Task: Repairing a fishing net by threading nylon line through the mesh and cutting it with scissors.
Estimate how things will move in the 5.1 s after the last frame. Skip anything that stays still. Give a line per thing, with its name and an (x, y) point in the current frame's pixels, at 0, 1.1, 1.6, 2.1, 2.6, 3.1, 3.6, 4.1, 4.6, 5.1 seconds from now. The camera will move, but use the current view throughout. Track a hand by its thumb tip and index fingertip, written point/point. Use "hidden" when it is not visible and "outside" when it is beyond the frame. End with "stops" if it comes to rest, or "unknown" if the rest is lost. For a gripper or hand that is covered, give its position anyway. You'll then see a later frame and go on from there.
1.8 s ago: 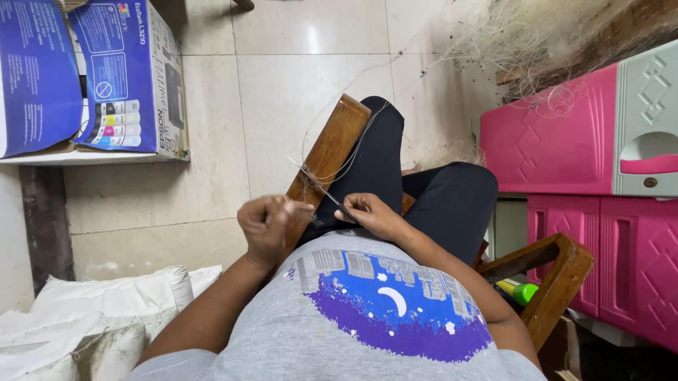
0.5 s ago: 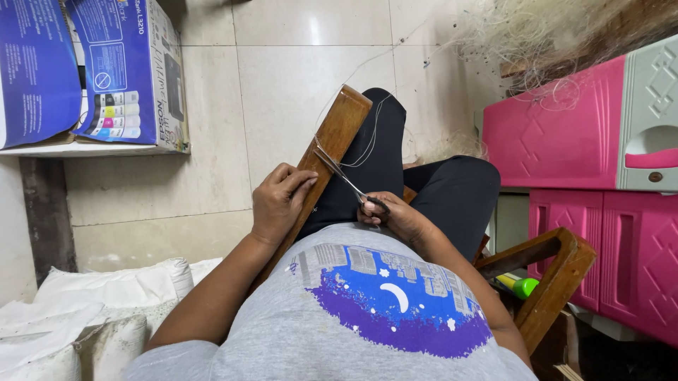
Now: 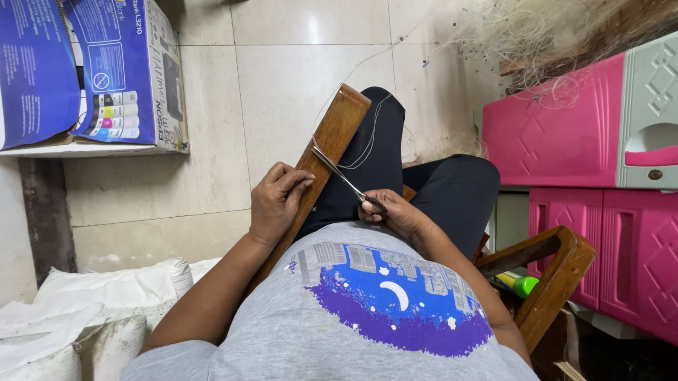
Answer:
black-handled metal scissors: (353, 187) (382, 178) (331, 141) (349, 143) (345, 145) (387, 139) (362, 143) (350, 156) (356, 151) (355, 148)
nylon fishing net line: (331, 162) (335, 162) (329, 189) (354, 162) (340, 168) (332, 155) (334, 159) (342, 165) (334, 157) (337, 156)
left hand: (308, 177)/(312, 176) (307, 187)/(310, 188) (315, 194)/(318, 195) (332, 174)/(327, 162) (332, 160)/(330, 158) (307, 153)/(305, 157) (310, 157)/(303, 154) (344, 154)/(340, 152) (317, 150)/(317, 146) (318, 148)/(323, 146)
right hand: (360, 205)/(368, 211) (392, 206)/(387, 205) (332, 175)/(349, 150) (347, 174)/(359, 158) (345, 180)/(360, 158) (362, 159)/(387, 147) (352, 170)/(373, 154) (344, 178)/(364, 160) (345, 173)/(366, 157) (346, 169)/(367, 156)

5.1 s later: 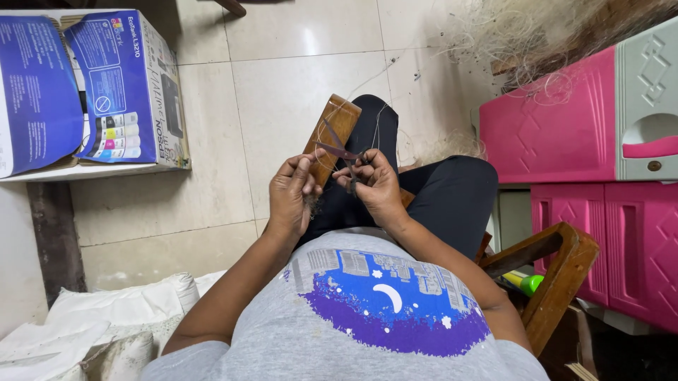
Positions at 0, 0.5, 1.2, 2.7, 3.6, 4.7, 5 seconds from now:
black-handled metal scissors: (344, 156) (358, 143) (354, 201) (335, 180) (383, 157) (384, 130) (395, 120)
nylon fishing net line: (326, 165) (335, 155) (337, 162) (339, 160) (338, 164) (345, 164) (346, 163)
left hand: (307, 158)/(312, 155) (310, 160)/(316, 161) (310, 153)/(312, 154) (313, 154)/(316, 155) (288, 156)/(305, 147) (342, 169)/(340, 168) (333, 163)/(335, 167)
right hand: (336, 177)/(356, 163) (348, 174)/(368, 159) (354, 235)/(367, 243) (328, 201)/(338, 217) (353, 185)/(362, 182) (352, 159)/(349, 155) (354, 144)/(357, 145)

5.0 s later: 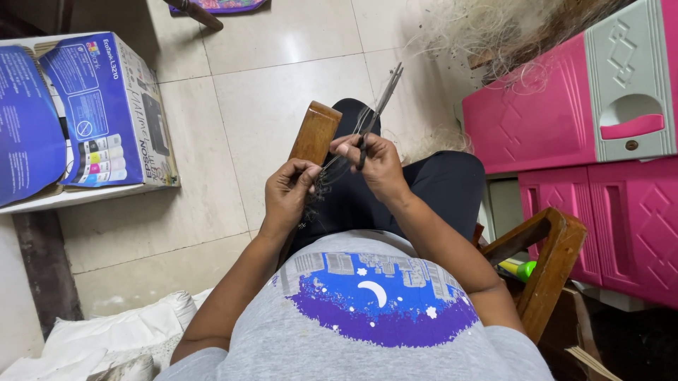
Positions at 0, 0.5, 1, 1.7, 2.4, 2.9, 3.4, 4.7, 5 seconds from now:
black-handled metal scissors: (374, 119) (362, 119) (347, 201) (329, 191) (320, 179) (369, 147) (372, 143) (371, 145) (390, 148)
nylon fishing net line: (331, 165) (327, 162) (327, 168) (324, 167) (323, 166) (323, 173) (320, 166) (321, 176) (323, 171)
left hand: (317, 167)/(320, 170) (311, 163)/(312, 164) (298, 158)/(300, 161) (296, 159)/(295, 162) (293, 160)/(294, 161) (285, 158)/(288, 159) (299, 160)/(300, 158) (312, 169)/(312, 167) (304, 163)/(304, 160)
right hand: (336, 145)/(340, 147) (333, 144)/(336, 146) (342, 233)/(349, 245) (327, 219)/(352, 232) (321, 207)/(346, 222) (341, 184)/(350, 193) (324, 171)/(324, 163) (323, 163)/(325, 165) (337, 162)/(335, 156)

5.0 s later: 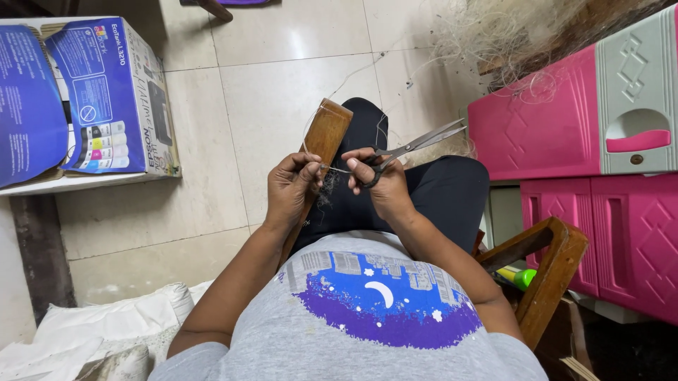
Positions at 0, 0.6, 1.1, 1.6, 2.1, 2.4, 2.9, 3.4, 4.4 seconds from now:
black-handled metal scissors: (403, 150) (388, 165) (398, 166) (372, 179) (354, 186) (354, 180) (345, 176) stops
right hand: (348, 161)/(346, 155) (341, 169)/(346, 161) (349, 168)/(351, 161) (359, 204)/(387, 192) (358, 207)/(384, 201) (359, 199)/(386, 193) (366, 191)/(380, 183) (361, 182)/(382, 176) (354, 191)/(379, 177)

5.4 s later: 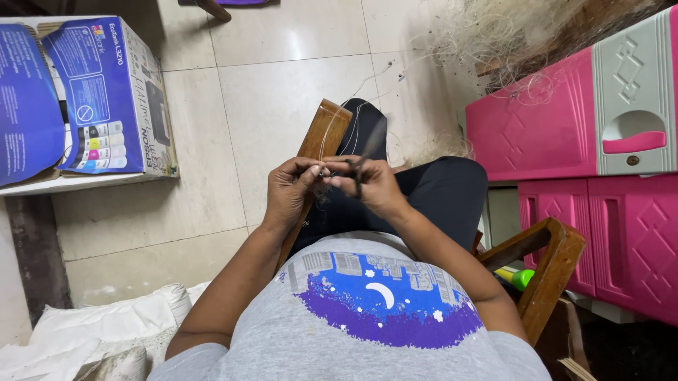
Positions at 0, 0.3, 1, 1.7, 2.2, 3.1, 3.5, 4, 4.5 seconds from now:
black-handled metal scissors: (368, 151) (368, 164) (376, 143) (404, 156) (363, 217) (365, 201) (357, 188) (360, 181) (366, 183)
nylon fishing net line: (326, 169) (333, 170) (326, 173) (342, 171) (344, 165) (351, 167) (358, 163) stops
left hand: (318, 163)/(320, 161) (318, 170)/(320, 168) (273, 187)/(278, 194) (327, 157)/(334, 157) (325, 151)/(333, 148) (332, 156)/(344, 152) (342, 160)/(354, 153) (341, 160)/(349, 157) (342, 158)/(351, 159)
right hand: (325, 182)/(323, 165) (338, 179)/(344, 177) (341, 175)/(344, 170) (365, 170)/(366, 165) (360, 246)/(377, 245) (363, 231)/(373, 232) (354, 218)/(359, 226) (368, 213)/(361, 229) (375, 222)/(369, 230)

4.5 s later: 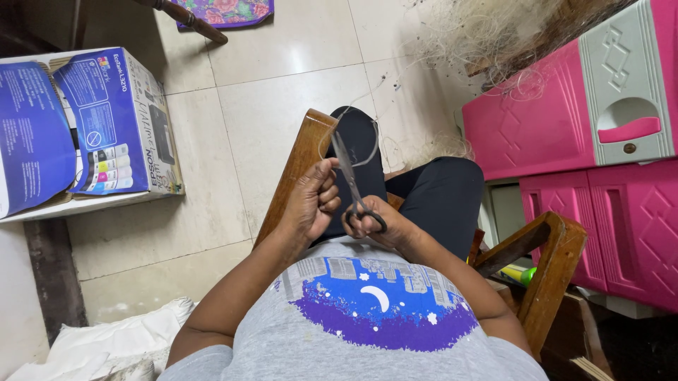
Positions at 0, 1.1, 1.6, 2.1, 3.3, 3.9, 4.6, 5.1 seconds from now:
black-handled metal scissors: (352, 184) (374, 166) (379, 159) (383, 162) (370, 212) (369, 197) (426, 157) (420, 142)
nylon fishing net line: (347, 165) (343, 167) (354, 190) (349, 189) (345, 177) (347, 171) (408, 109) (417, 82)
left hand: (328, 162)/(337, 162) (341, 172)/(339, 159) (347, 182)/(348, 165) (338, 173)/(339, 164) (327, 163)/(327, 147) (329, 158)/(328, 146) (405, 95)/(401, 96) (421, 74)/(419, 73)
right hand: (361, 221)/(359, 230) (344, 168)/(345, 167) (360, 151)/(360, 150) (366, 153)/(366, 153) (373, 240)/(391, 232) (364, 231)/(377, 233) (404, 186)/(412, 188) (405, 162)/(416, 168)

